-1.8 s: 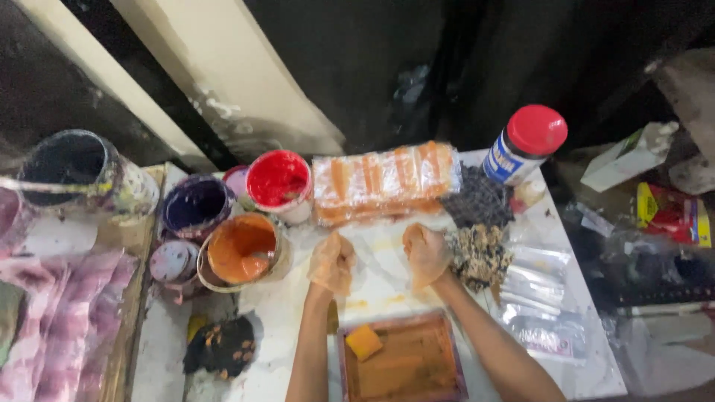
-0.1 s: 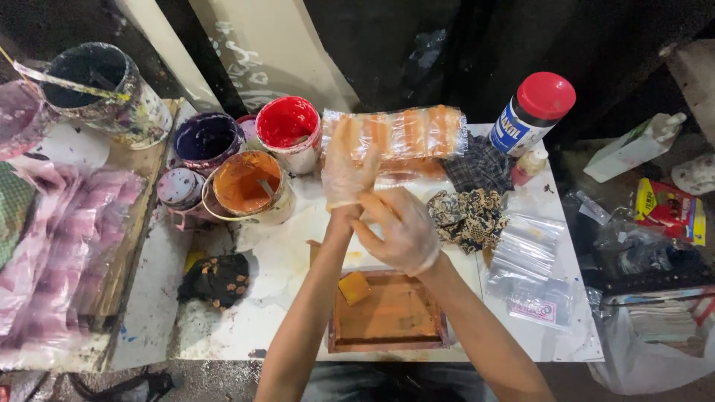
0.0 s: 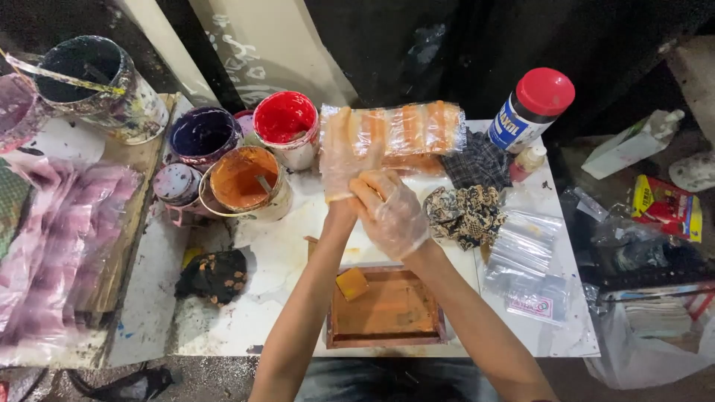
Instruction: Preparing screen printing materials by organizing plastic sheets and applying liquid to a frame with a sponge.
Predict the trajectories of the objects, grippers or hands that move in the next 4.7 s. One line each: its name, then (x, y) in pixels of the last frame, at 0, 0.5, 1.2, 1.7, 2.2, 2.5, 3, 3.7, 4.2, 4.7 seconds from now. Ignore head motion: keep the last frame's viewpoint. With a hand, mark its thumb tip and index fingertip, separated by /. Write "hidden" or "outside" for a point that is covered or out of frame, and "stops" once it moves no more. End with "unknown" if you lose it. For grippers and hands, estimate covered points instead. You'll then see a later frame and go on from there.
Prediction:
black and beige patterned rag: (464, 216) (464, 216) (464, 216) (464, 216) (464, 216) (464, 216) (464, 216) (464, 216) (478, 221) (382, 198)
left hand: (381, 140)/(343, 107) (372, 129)/(333, 102) (359, 173)/(373, 141) (335, 119)/(342, 158) (376, 159)/(384, 163) (375, 168)/(383, 171) (365, 167)/(368, 163) (501, 186)/(500, 180) (472, 231)/(476, 203) (375, 209)/(372, 200)
right hand: (347, 196)/(353, 191) (359, 193)/(366, 183) (377, 208)/(376, 204) (403, 209)/(411, 207) (450, 154)/(436, 188) (405, 181)/(403, 174) (392, 176)/(384, 172) (551, 180)/(542, 185) (547, 192)/(541, 198) (476, 179)/(471, 190)

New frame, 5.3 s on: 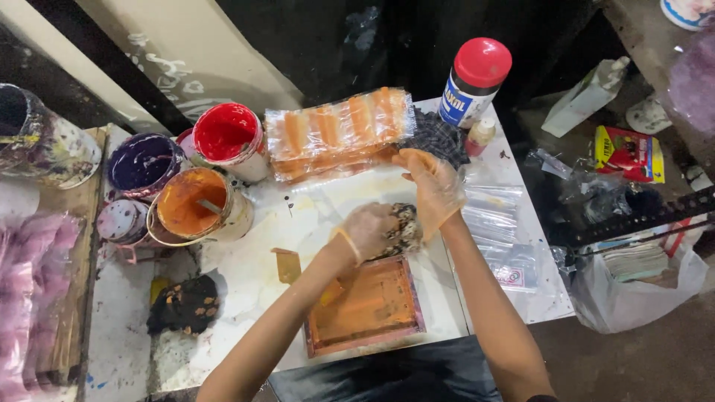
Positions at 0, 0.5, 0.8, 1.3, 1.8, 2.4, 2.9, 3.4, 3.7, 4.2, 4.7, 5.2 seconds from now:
black and beige patterned rag: (402, 229) (368, 191) (302, 230) (318, 242) (410, 221) (443, 114) (432, 128) (436, 132) stops
left hand: (400, 244)/(390, 231) (366, 201)/(357, 195) (302, 239)/(295, 233) (320, 255)/(312, 245) (408, 226)/(405, 213) (403, 139)/(402, 124) (382, 143)/(384, 140) (409, 152)/(407, 175) (463, 175)/(464, 174) (457, 202)/(450, 203) (470, 200)/(464, 200) (502, 193)/(492, 174)
right hand: (408, 156)/(401, 151) (423, 150)/(399, 160) (402, 152)/(375, 170) (410, 150)/(379, 174) (436, 151)/(403, 172) (440, 148)/(440, 120) (423, 157)/(424, 126) (480, 142)/(474, 162) (514, 155)/(512, 162) (525, 171)/(517, 185) (503, 188)/(502, 188) (499, 193)/(499, 187)

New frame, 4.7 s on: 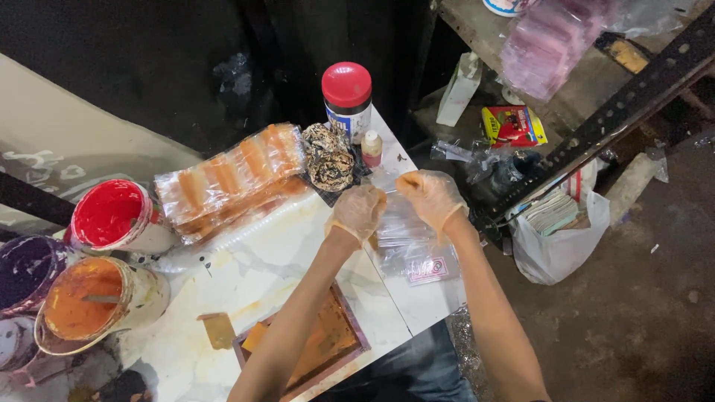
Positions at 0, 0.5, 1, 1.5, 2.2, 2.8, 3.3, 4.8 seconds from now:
clear plastic sheet: hidden (395, 211) (390, 204) (447, 174) (446, 132) (289, 240) (260, 256) (281, 257)
left hand: (385, 206)/(380, 207) (397, 195)/(385, 180) (359, 171)/(364, 185) (345, 203)/(345, 208) (354, 210)/(345, 205) (256, 197)/(249, 189) (200, 256)/(204, 256) (218, 307)/(222, 307)
right hand: (400, 190)/(400, 189) (397, 195)/(396, 189) (398, 184)/(404, 185) (525, 140)/(513, 158) (472, 120)/(463, 135) (283, 203)/(282, 204) (293, 240)/(296, 239) (347, 211)/(346, 215)

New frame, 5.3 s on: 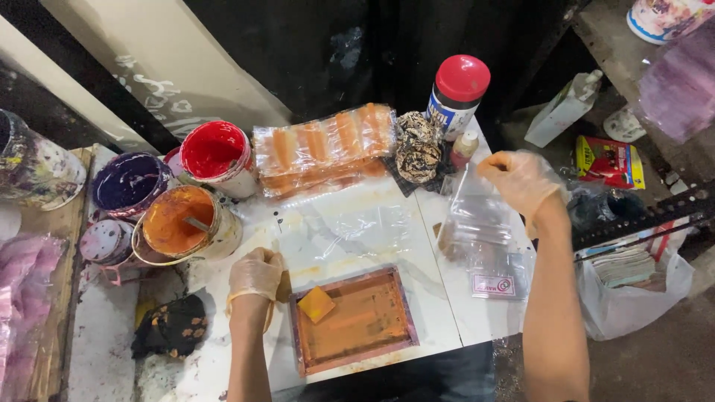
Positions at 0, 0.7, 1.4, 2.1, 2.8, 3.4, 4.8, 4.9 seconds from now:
left hand: (280, 259)/(276, 264) (282, 227)/(269, 226) (287, 238)/(282, 222) (283, 239)/(280, 224) (274, 233)/(271, 221) (278, 234)/(273, 227) (468, 182)/(463, 185) (479, 179)/(472, 181)
right hand: (478, 172)/(478, 172) (376, 214)/(379, 197) (404, 213)/(400, 207) (408, 217)/(403, 208) (406, 208)/(410, 206) (411, 196)/(411, 202) (472, 196)/(471, 196) (482, 189)/(482, 184)

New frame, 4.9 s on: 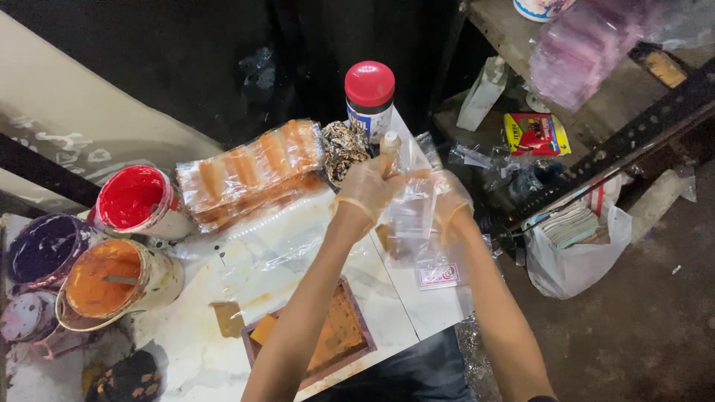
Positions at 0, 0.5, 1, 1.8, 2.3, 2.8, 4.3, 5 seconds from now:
orange-stained screen printing frame: (313, 337) (313, 337) (313, 337) (313, 337) (309, 338) (283, 279) (243, 216) (254, 259)
small orange square sponge: (264, 329) (264, 329) (264, 329) (264, 329) (264, 329) (249, 249) (235, 174) (225, 214)
clear plastic sheet: (277, 257) (277, 257) (277, 257) (254, 260) (257, 255) hidden (98, 284) (98, 284)
left hand: (401, 181)/(397, 183) (408, 176)/(383, 173) (235, 219)/(242, 224) (226, 264)/(229, 261) (243, 266)/(240, 264) (182, 238)/(196, 232) (214, 218)/(194, 197) (220, 259)/(214, 259)
right hand: (414, 187)/(415, 182) (454, 155)/(445, 173) (313, 217)/(314, 206) (323, 225)/(322, 218) (301, 304)/(293, 305) (293, 249)/(296, 248) (258, 177)/(259, 170) (247, 211)/(243, 209)

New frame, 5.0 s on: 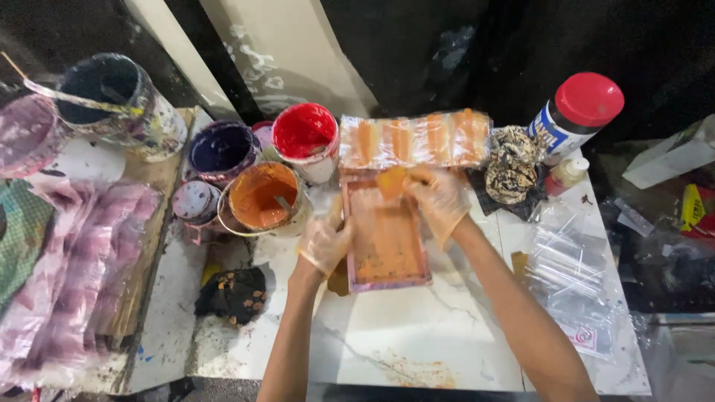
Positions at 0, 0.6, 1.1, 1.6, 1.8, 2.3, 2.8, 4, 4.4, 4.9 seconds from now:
orange-stained screen printing frame: (383, 231) (364, 249) stops
small orange square sponge: (391, 181) (373, 202) (371, 200) (369, 201) (368, 202) (365, 206) (356, 205) (358, 216) (367, 273) (355, 216)
left hand: (351, 218)/(343, 214) (341, 237)/(332, 217) (337, 236)/(328, 214) (338, 235)/(327, 214) (342, 235)/(327, 216) (334, 220)/(324, 223) (328, 218)/(328, 227) (331, 218)/(327, 217) (331, 219)/(327, 209) (333, 218)/(328, 211)
right hand: (407, 185)/(402, 181) (379, 208)/(376, 205) (381, 204)/(378, 201) (376, 206)/(373, 203) (376, 205)/(374, 200) (376, 205)/(375, 203) (362, 206)/(363, 207) (372, 220)/(370, 227) (385, 291)/(381, 284) (368, 224)/(362, 231)

